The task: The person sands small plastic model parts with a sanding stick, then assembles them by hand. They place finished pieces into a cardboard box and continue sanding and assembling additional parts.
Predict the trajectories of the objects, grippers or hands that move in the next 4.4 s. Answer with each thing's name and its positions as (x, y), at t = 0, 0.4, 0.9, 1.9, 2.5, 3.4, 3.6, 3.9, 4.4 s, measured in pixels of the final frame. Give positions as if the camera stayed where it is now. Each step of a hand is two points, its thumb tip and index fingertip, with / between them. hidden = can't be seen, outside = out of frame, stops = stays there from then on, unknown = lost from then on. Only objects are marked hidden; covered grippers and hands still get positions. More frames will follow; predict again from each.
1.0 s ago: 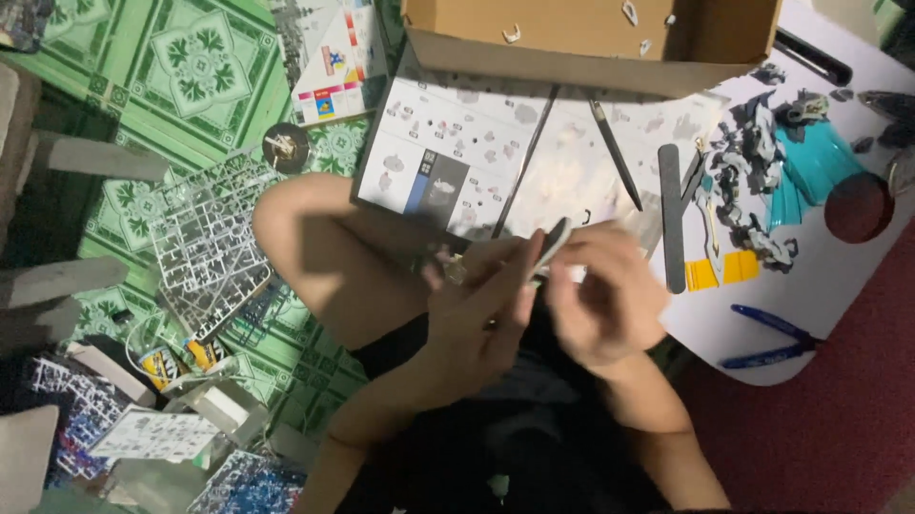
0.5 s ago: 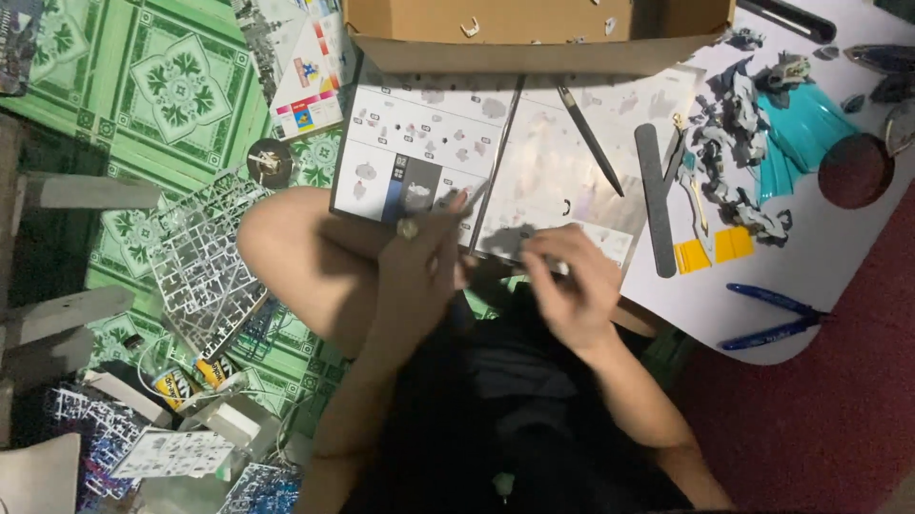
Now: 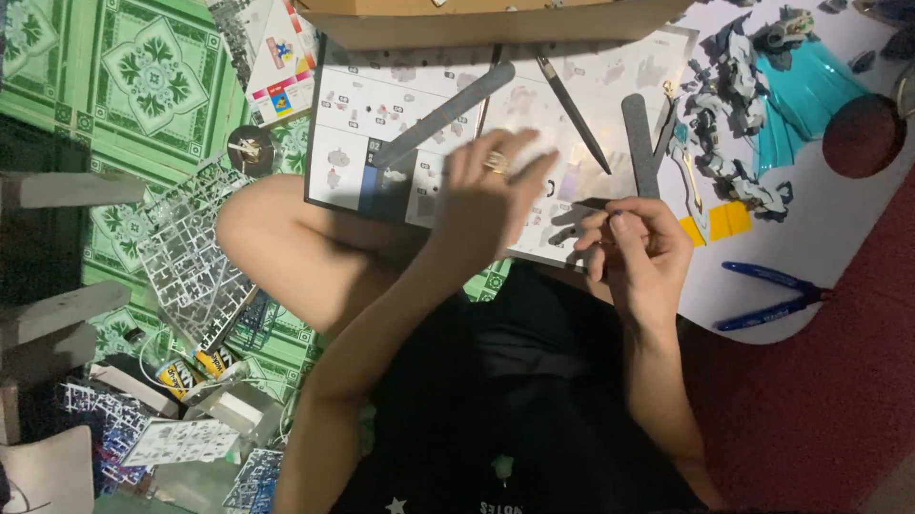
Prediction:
small dark C-shaped model part: (550, 188) hidden hidden (510, 222) (521, 254) (527, 259) (525, 259) (525, 265) (529, 278)
small dark blue model part: hidden (615, 219) (592, 228) (555, 226) (540, 254) (549, 258) (547, 259) (543, 264) (540, 279)
left hand: (534, 171)/(547, 148) (550, 199)/(544, 195) (551, 255)/(554, 235) (522, 236)/(516, 198) (528, 263)/(522, 232) (527, 269)/(522, 238) (527, 272)/(521, 241) (528, 277)/(524, 247) (528, 293)/(525, 265)
right hand: (618, 217)/(614, 208) (623, 225)/(619, 214) (601, 235)/(598, 223) (562, 235)/(575, 208) (540, 263)/(555, 235) (548, 267)/(562, 243) (547, 267)/(561, 244) (544, 273)/(558, 250) (544, 287)/(556, 266)

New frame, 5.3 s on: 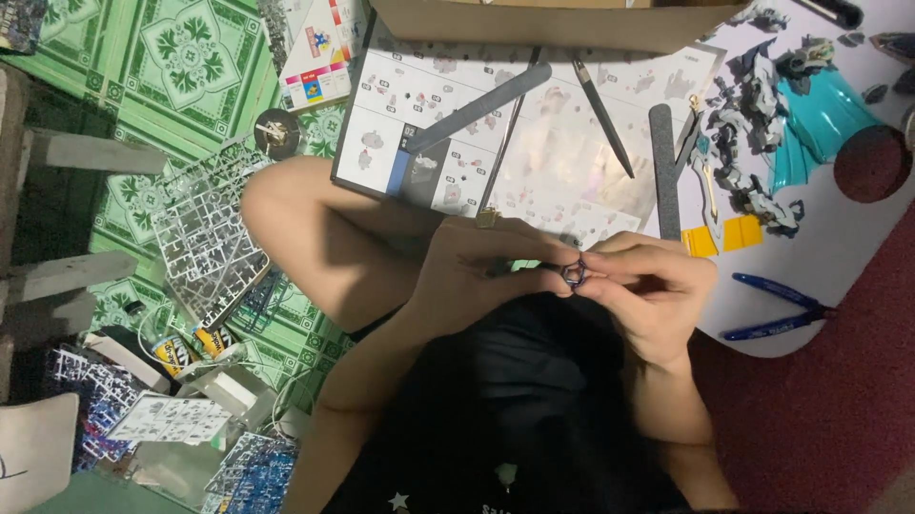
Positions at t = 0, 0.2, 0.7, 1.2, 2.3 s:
small dark blue model part: (579, 276) (576, 274) (582, 291) (583, 306) (578, 225)
left hand: (571, 290)/(571, 257) (560, 291)/(566, 258) (566, 306)/(569, 282) (570, 322)/(577, 299) (557, 253)/(563, 233)
right hand: (576, 289)/(590, 262) (569, 284)/(581, 261) (580, 293)/(596, 276) (584, 303)/(595, 291) (585, 229)/(581, 211)

